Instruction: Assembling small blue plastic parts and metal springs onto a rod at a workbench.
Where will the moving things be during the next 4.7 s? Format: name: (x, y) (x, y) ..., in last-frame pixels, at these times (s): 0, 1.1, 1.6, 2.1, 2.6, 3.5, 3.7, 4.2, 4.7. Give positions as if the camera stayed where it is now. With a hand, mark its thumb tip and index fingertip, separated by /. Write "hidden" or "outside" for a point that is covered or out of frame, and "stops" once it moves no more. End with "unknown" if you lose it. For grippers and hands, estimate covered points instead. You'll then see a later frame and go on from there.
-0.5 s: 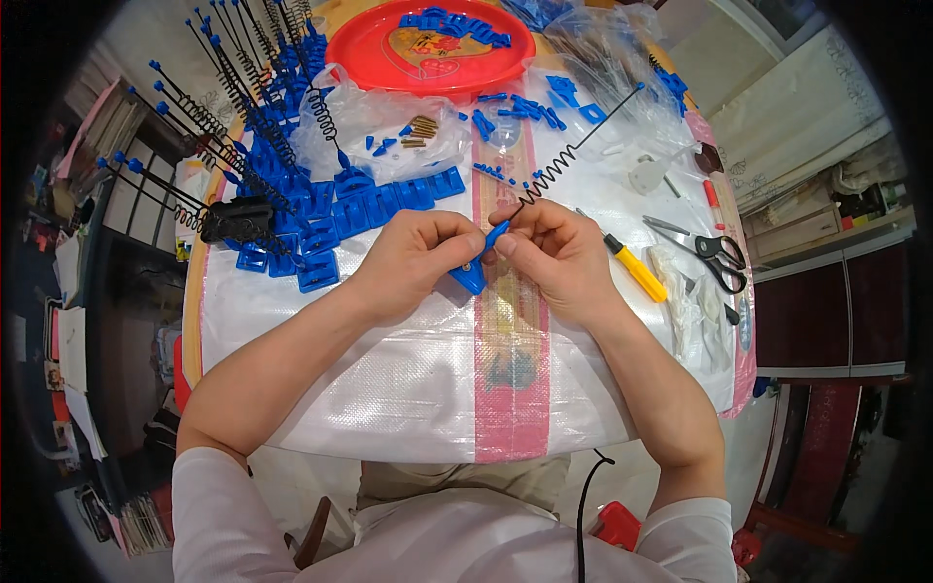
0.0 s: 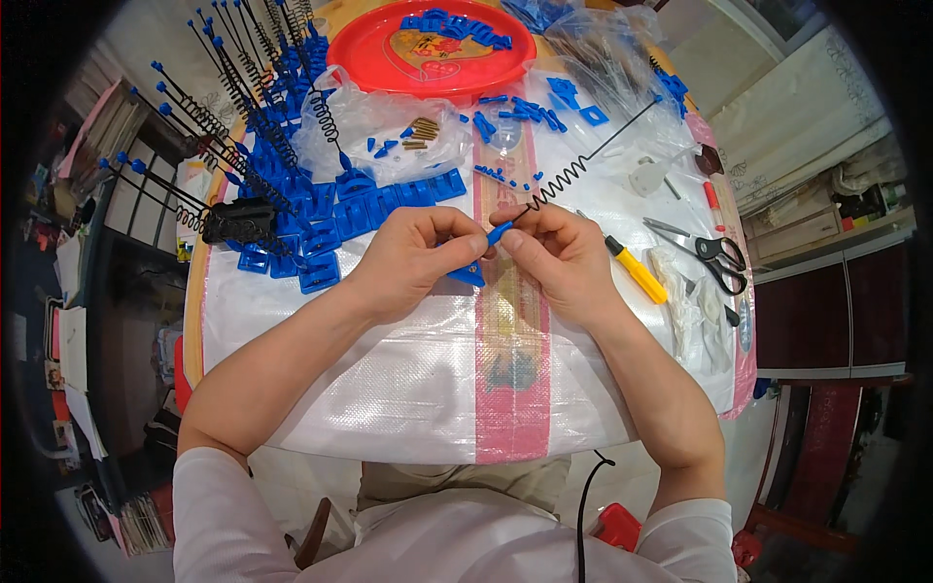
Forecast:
black coiled antenna rod with blue base: (551, 187) (555, 193) (558, 207) (534, 177) (528, 173) (512, 160) (498, 150) (493, 148) (490, 150)
right hand: (508, 235)/(497, 226) (505, 241)/(497, 231) (498, 250)/(495, 232) (507, 237)/(496, 232) (506, 239)/(498, 227) (521, 224)/(509, 211) (550, 200)/(545, 184) (724, 157)/(735, 148) (639, 185)/(657, 185)

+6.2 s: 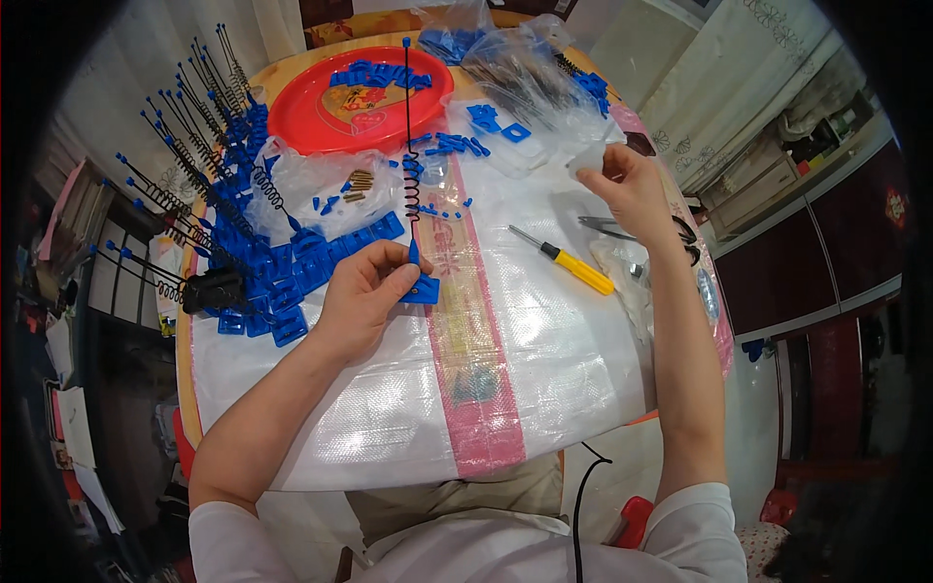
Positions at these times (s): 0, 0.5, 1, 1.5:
small translucent glue bottle: (588, 160) (587, 184) (584, 186) (579, 185)
right hand: (581, 175)/(597, 172) (582, 193)/(599, 184) (578, 196)/(598, 176) (647, 169)/(641, 166)

